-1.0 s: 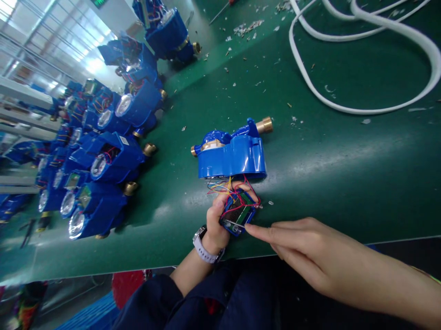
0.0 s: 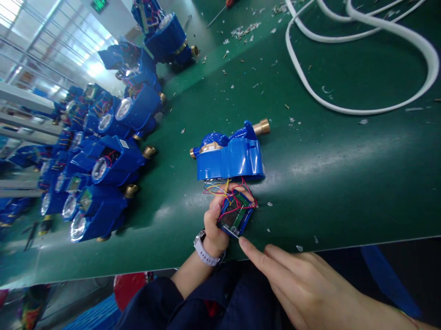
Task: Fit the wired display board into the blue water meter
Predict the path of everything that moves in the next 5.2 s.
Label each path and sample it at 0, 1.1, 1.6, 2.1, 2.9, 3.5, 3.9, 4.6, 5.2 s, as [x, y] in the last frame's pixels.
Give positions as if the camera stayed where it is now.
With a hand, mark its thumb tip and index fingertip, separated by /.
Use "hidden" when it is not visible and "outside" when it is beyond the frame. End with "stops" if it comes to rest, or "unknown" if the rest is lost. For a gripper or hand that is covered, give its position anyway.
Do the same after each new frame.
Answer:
wired display board in blue holder: [236, 214] [237, 216] [236, 217] [238, 217] [238, 214] [237, 213] [239, 213] [231, 220] [231, 225]
green-handled screwdriver: [258, 252] [265, 253] [262, 255] [261, 262] [268, 249] [262, 242] [263, 241] [291, 263] [245, 262]
left hand: [217, 197]/[241, 192] [219, 203]/[241, 192] [222, 204]/[243, 194] [223, 205]/[244, 195] [218, 202]/[238, 190] [221, 210]/[238, 192] [222, 203]/[242, 191] [216, 193]/[252, 197] [208, 188]/[257, 200]
right hand: [283, 274]/[241, 242] [291, 273]/[247, 242] [288, 277]/[245, 245] [291, 285]/[243, 248] [247, 244]/[237, 219] [236, 242]/[229, 239] [237, 241]/[243, 255] [282, 259]/[263, 239] [244, 266]/[225, 259]

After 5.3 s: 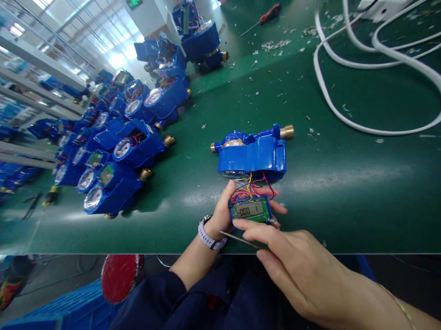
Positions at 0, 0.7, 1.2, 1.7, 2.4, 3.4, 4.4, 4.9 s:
green-handled screwdriver: [262, 248] [287, 243] [288, 245] [291, 249] [283, 263] [282, 260] stops
left hand: [234, 177]/[277, 195] [231, 174]/[267, 192] [229, 174]/[264, 191] [228, 180]/[266, 188] [228, 182]/[264, 184] [229, 185]/[261, 185] stops
right hand: [267, 248]/[243, 237] [284, 244]/[263, 214] [286, 247]/[265, 213] [294, 256]/[266, 223] [277, 265]/[250, 234] [277, 261]/[256, 231] [279, 259]/[256, 232] [282, 260]/[257, 232]

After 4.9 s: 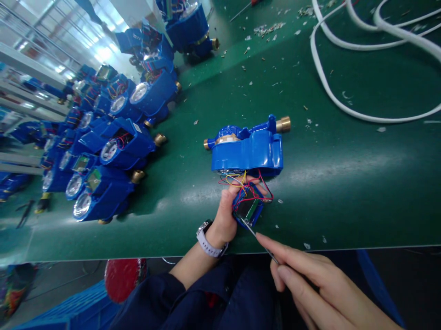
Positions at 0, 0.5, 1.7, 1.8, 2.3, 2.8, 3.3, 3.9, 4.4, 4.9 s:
green-handled screwdriver: [279, 263] [278, 262] [273, 261] [274, 262] [276, 262] [294, 264] [298, 256] [300, 256] [296, 262] [283, 270]
left hand: [223, 186]/[257, 183] [222, 188]/[257, 182] [223, 186]/[256, 183] [223, 186]/[257, 183] [225, 186]/[257, 184] [226, 183]/[261, 184] [224, 185]/[260, 182] [221, 176]/[262, 185] [220, 177]/[260, 186] [219, 183]/[256, 183]
right hand: [282, 264]/[255, 234] [277, 257]/[253, 235] [267, 255]/[243, 232] [269, 259]/[243, 235] [267, 251]/[246, 234] [293, 271]/[269, 240] [311, 279]/[280, 247] [302, 266]/[284, 235] [298, 273]/[277, 239] [286, 280]/[261, 241]

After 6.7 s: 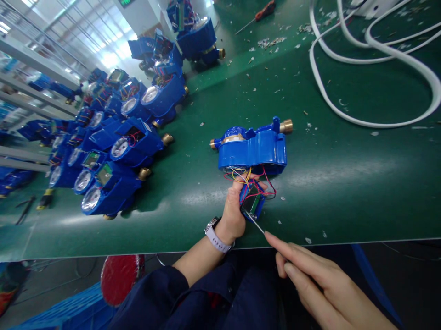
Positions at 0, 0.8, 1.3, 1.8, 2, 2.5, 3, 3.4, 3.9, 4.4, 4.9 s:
wired display board in blue holder: [252, 200] [252, 200] [251, 199] [250, 199] [250, 199] [252, 204] [245, 217] [254, 207] [222, 260] [215, 185] [217, 192]
green-handled screwdriver: [287, 260] [288, 259] [289, 262] [289, 263] [288, 263] [304, 251] [257, 195] [285, 169] [327, 229] [306, 204] [307, 231]
blue water meter with brass fittings: [252, 149] [252, 149] [252, 149] [252, 149] [252, 149] [252, 149] [252, 149] [252, 149] [261, 192] [259, 188] [259, 188]
left hand: [230, 186]/[258, 180] [227, 183]/[257, 179] [226, 185]/[255, 177] [225, 186]/[254, 178] [225, 185]/[255, 178] [231, 174]/[269, 182] [221, 182]/[271, 196] [267, 242]/[244, 179] outside/[252, 188] [184, 180]/[218, 133] [184, 185]/[205, 147]
right hand: [286, 264]/[263, 235] [286, 262]/[265, 232] [289, 263]/[267, 234] [288, 263]/[266, 234] [288, 265]/[265, 234] [294, 254]/[280, 224] [252, 203]/[251, 200] [258, 182]/[275, 176] [283, 241]/[299, 230] [277, 213]/[279, 204] [332, 260]/[298, 231]

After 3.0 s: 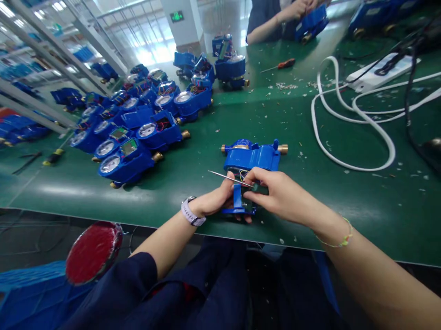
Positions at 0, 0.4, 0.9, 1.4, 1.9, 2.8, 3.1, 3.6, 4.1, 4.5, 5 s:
wired display board in blue holder: [238, 202] [248, 193] [228, 200] [228, 167] [225, 175] [225, 171] [225, 170] [225, 172] [224, 176] [223, 173] [223, 173]
green-handled screwdriver: [252, 186] [274, 168] [291, 208] [283, 195] [279, 207] [274, 199] [274, 199] [273, 201] [270, 201] stops
blue water meter with brass fittings: [253, 158] [253, 158] [254, 187] [254, 182] stops
left hand: [229, 170]/[261, 194] [251, 221]/[245, 173] [238, 249]/[253, 169] [214, 155]/[238, 135] [210, 159]/[223, 144] [219, 160]/[242, 150] [216, 157]/[242, 150] [220, 164]/[241, 153] [234, 186]/[240, 159] [233, 182]/[240, 162] [237, 184]/[236, 155]
right hand: [246, 192]/[246, 189] [256, 171]/[267, 174] [263, 209]/[275, 211] [263, 196]/[265, 195] [290, 227]/[274, 205] [291, 216]/[270, 196] [290, 219]/[270, 198] [293, 223]/[268, 199] [290, 220]/[263, 197] [284, 210]/[263, 194] [292, 219]/[263, 191]

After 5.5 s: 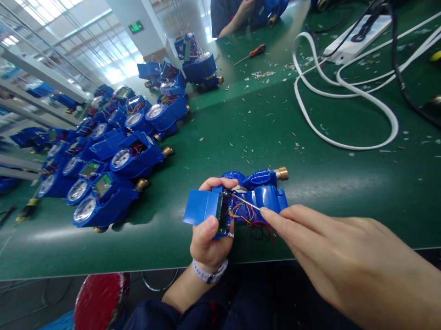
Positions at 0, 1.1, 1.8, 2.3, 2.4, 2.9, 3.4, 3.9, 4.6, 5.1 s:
wired display board in blue holder: [210, 210] [213, 216] [214, 224] [216, 218] [216, 219] [218, 218] [218, 217] [220, 211] [215, 204] [217, 252]
green-handled screwdriver: [274, 218] [278, 226] [285, 235] [285, 228] [285, 227] [288, 227] [287, 222] [299, 230] [281, 219] [280, 263]
left hand: [214, 217]/[218, 182] [228, 234]/[226, 190] [231, 238]/[228, 193] [229, 233]/[228, 190] [229, 232]/[229, 190] [229, 230]/[229, 190] [222, 228]/[228, 189] [194, 212]/[230, 167] [210, 189]/[204, 162] [211, 255]/[211, 225]
right hand: [310, 241]/[264, 217] [291, 235]/[263, 218] [292, 237]/[265, 223] [293, 232]/[266, 219] [296, 238]/[268, 217] [297, 235]/[268, 215] [294, 233]/[272, 217] [294, 225]/[263, 206] [290, 223]/[256, 211] [282, 268]/[251, 236]

